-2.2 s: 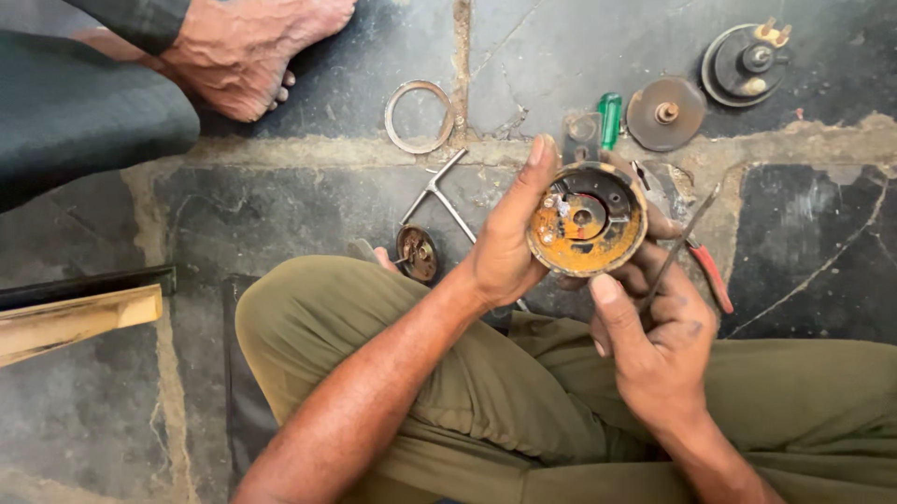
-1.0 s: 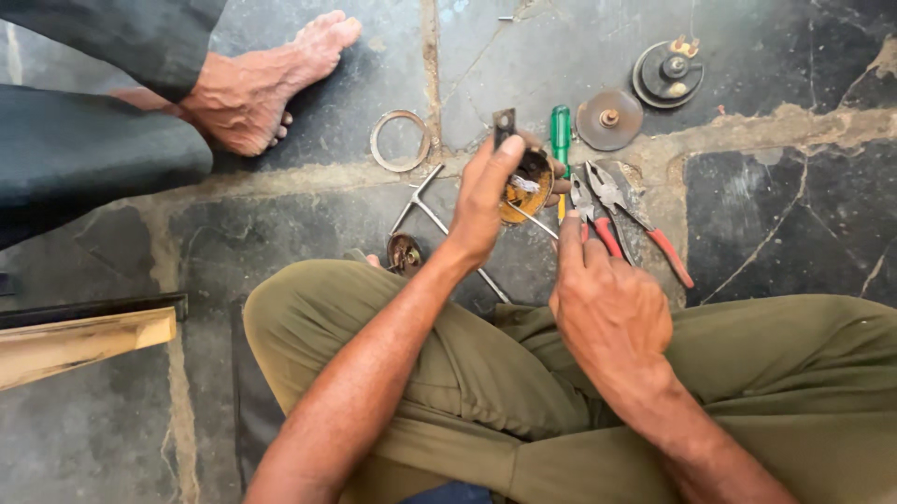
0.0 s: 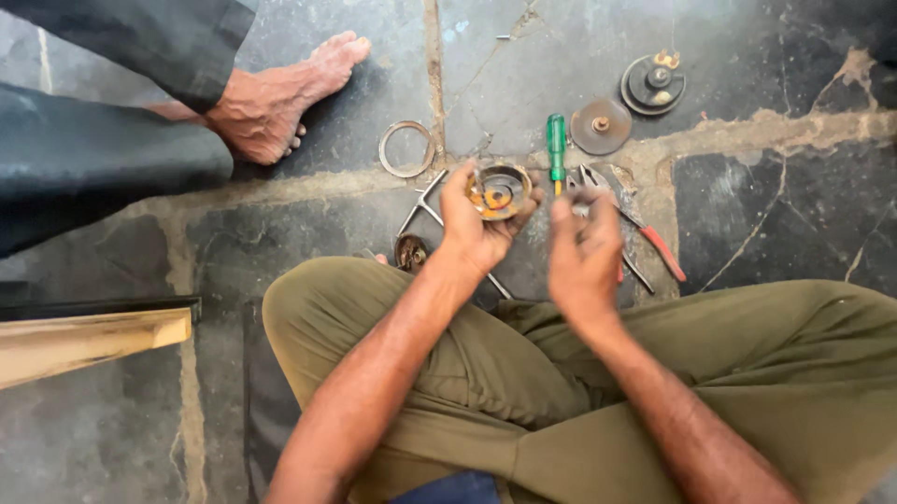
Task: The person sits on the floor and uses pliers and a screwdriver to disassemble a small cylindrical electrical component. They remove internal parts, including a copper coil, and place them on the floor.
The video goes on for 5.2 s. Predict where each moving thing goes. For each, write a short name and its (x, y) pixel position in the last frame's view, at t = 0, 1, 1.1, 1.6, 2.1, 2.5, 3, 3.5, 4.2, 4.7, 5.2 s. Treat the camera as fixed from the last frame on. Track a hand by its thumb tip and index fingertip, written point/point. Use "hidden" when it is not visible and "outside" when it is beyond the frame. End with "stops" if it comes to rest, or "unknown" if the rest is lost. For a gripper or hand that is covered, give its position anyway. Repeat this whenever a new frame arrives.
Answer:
round rusty metal housing: (500, 190) (496, 184) (492, 183) (480, 179) (469, 155) (479, 173) (477, 179) (455, 169) (451, 150) (482, 166) (411, 149)
thin metal rod: (531, 229) (520, 223) (512, 223) (494, 233) (497, 225) (500, 217) (495, 221) (591, 168) (633, 198) stops
green and yellow screwdriver: (556, 171) (556, 171) (556, 171) (556, 171) (556, 171) (556, 171) (556, 171) (556, 171) (559, 178) (563, 211) (475, 177)
left hand: (467, 155)/(519, 162) (469, 141)/(507, 149) (463, 142)/(504, 150) (455, 138)/(486, 147) (422, 130)/(464, 120) (446, 126)/(489, 128) (449, 137)/(479, 142) (421, 136)/(454, 126) (411, 121)/(442, 109) (449, 134)/(493, 120) (396, 139)/(412, 113)
right hand: (559, 204)/(568, 198) (551, 266)/(533, 218) (539, 261)/(524, 217) (499, 252)/(497, 227) (561, 241)/(565, 193) (542, 269)/(524, 227) (533, 272)/(509, 230) (599, 199)/(607, 171) (545, 192)/(573, 166) (562, 225)/(568, 190) (585, 198)/(592, 207)

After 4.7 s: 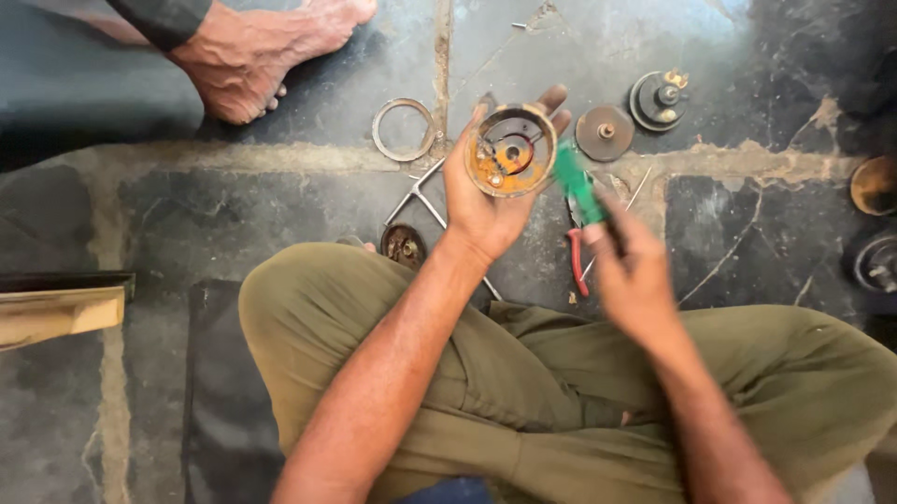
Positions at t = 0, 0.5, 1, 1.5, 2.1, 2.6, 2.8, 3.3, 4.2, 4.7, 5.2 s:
round rusty metal housing: (510, 151) (425, 120) (439, 122) (463, 140) (523, 156) (500, 142) (505, 146) (511, 153) (491, 146) (499, 148) (508, 155)
green and yellow screwdriver: (591, 210) (500, 159) (569, 171) (571, 178) (687, 206) (608, 224) (590, 222) (592, 238) (577, 242) (586, 247) (572, 234)
left hand: (475, 109)/(531, 101) (408, 107)/(431, 78) (422, 113)/(445, 88) (439, 130)/(464, 109) (492, 127)/(533, 115) (453, 89)/(499, 89) (459, 89)/(507, 94) (486, 98)/(517, 102) (447, 98)/(484, 92) (453, 96)/(497, 97) (475, 103)/(511, 107)
right hand: (589, 225)/(596, 187) (616, 199)/(617, 208) (657, 184)/(624, 178) (628, 201)/(603, 188) (686, 190)/(637, 176) (590, 259)/(598, 205) (583, 266)/(575, 217) (587, 279)/(560, 228) (564, 270)/(559, 225) (567, 266)/(563, 224) (553, 257)/(552, 217)

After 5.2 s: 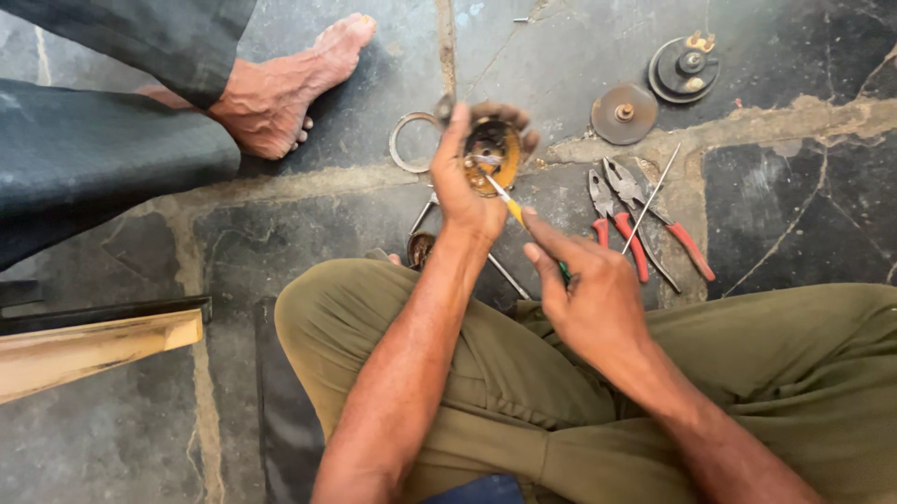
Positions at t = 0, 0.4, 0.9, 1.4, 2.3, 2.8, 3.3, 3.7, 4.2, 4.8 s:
round rusty metal housing: (489, 155) (474, 154) (471, 156) (463, 145) (490, 155) (480, 148) (490, 151) (478, 148) (461, 155) (466, 151)
green and yellow screwdriver: (530, 228) (527, 226) (521, 241) (545, 218) (530, 227) (531, 229) (537, 234) (519, 224) (489, 209) (511, 220)
left hand: (450, 110)/(485, 109) (427, 109)/(466, 108) (421, 113)/(450, 119) (401, 109)/(437, 102) (453, 114)/(480, 107) (426, 110)/(462, 103) (457, 104)/(497, 100) (440, 110)/(474, 101) (420, 131)/(451, 114) (414, 110)/(457, 100)
right hand: (533, 252)/(528, 212) (537, 258)/(517, 213) (523, 257)/(521, 219) (544, 234)/(549, 187) (539, 256)/(531, 210) (540, 266)/(529, 218) (542, 250)/(532, 210) (524, 240)/(520, 206) (499, 248)/(494, 202) (520, 248)/(512, 204)

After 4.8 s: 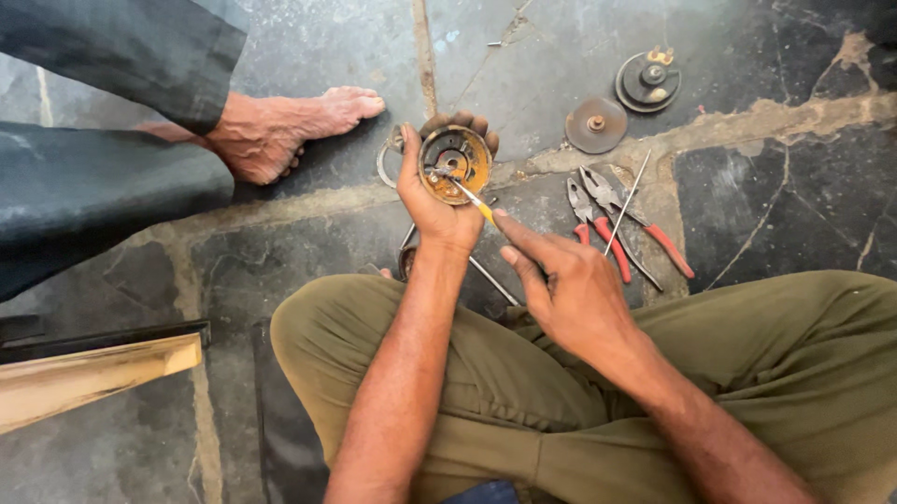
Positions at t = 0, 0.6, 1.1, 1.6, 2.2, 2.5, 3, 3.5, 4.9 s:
round rusty metal housing: (454, 165) (460, 165) (454, 164) (516, 191) (526, 200) (536, 208) (494, 172) (518, 188) (535, 195)
green and yellow screwdriver: (499, 227) (484, 219) (527, 216) (576, 205) (554, 203) (590, 185) (613, 174) (557, 291) (557, 291)
left hand: (404, 130)/(443, 119) (406, 143)/(445, 128) (403, 141)/(439, 125) (480, 133)/(523, 146) (492, 147)/(535, 158) (504, 151)/(547, 165) (446, 126)/(495, 128) (482, 125)/(534, 123) (503, 137)/(546, 138)
right hand: (508, 253)/(498, 211) (494, 255)/(486, 206) (521, 223)/(526, 209) (535, 220)/(587, 168) (533, 205)/(571, 156) (557, 181)/(573, 168) (592, 184)/(608, 182) (566, 198)/(569, 153) (554, 208)/(559, 233)

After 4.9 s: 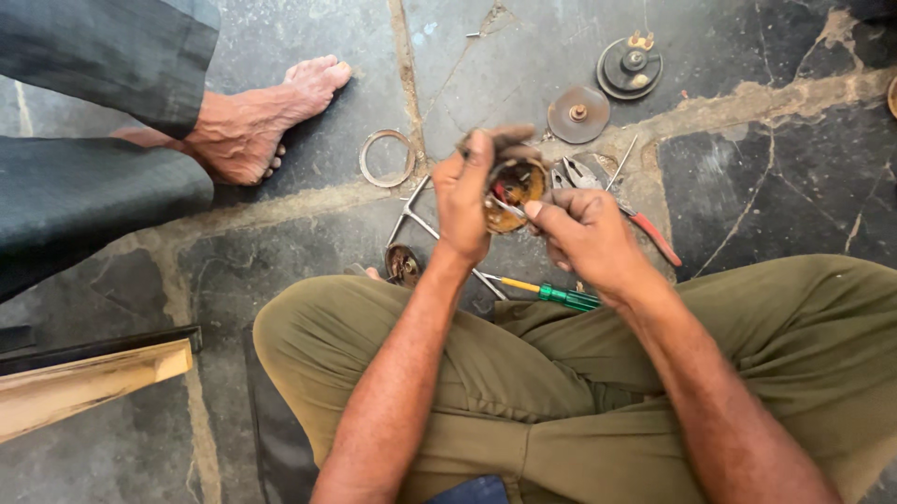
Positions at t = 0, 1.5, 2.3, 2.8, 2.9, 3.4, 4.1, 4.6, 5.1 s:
round rusty metal housing: (513, 193) (505, 193) (477, 166) (488, 177) (481, 169) (491, 143) (460, 140) (455, 165) (473, 163)
green and yellow screwdriver: (541, 290) (541, 290) (541, 290) (541, 290) (541, 290) (541, 290) (590, 178) (536, 230) (516, 245)
left hand: (477, 137)/(521, 135) (459, 127)/(525, 130) (426, 117)/(477, 110) (438, 118)/(496, 106) (424, 120)/(478, 103) (455, 137)/(467, 93) (394, 119)/(488, 116) (401, 123)/(470, 127) (435, 120)/(484, 102)
right hand: (533, 206)/(539, 231) (522, 225)/(533, 222) (668, 146)/(667, 168) (686, 134)/(674, 134) (640, 168)/(651, 159) (559, 274)/(578, 237) (587, 191)/(599, 166) (548, 250)/(543, 211) (528, 272)/(522, 230)

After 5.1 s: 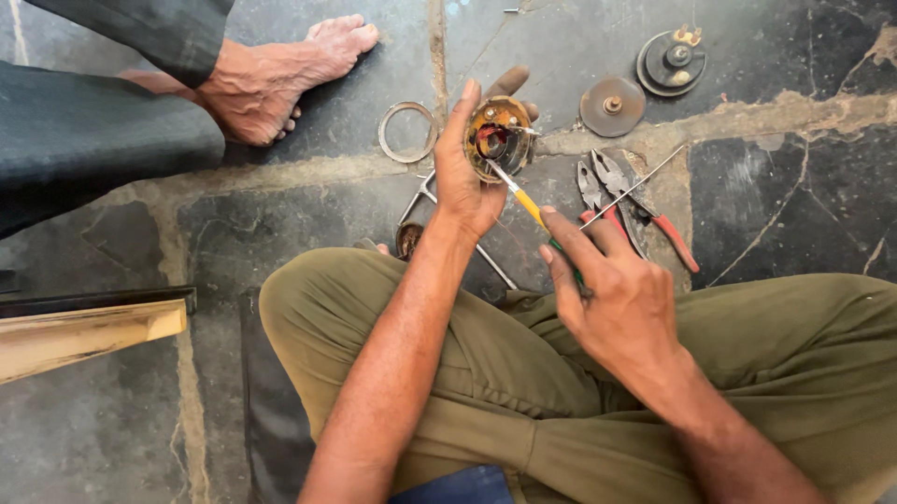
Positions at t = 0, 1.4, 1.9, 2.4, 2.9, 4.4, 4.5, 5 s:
round rusty metal housing: (499, 139) (462, 137) (468, 139) (455, 142) (448, 108) (432, 132) (439, 131) (550, 200)
green and yellow screwdriver: (547, 225) (497, 221) (505, 225) (494, 239) (510, 216) (534, 240) (575, 233) (592, 346)
left hand: (465, 87)/(518, 74) (422, 103)/(467, 89) (433, 103)/(472, 94) (425, 111)/(453, 103) (401, 83)/(447, 72) (384, 98)/(433, 81) (389, 98)/(442, 82) (512, 117)/(562, 132)
right hand: (550, 257)/(547, 213) (511, 253)/(503, 205) (513, 249)/(502, 202) (495, 245)/(493, 206) (527, 235)/(530, 186) (547, 253)/(555, 222) (578, 242)/(588, 220) (551, 236)/(585, 170)

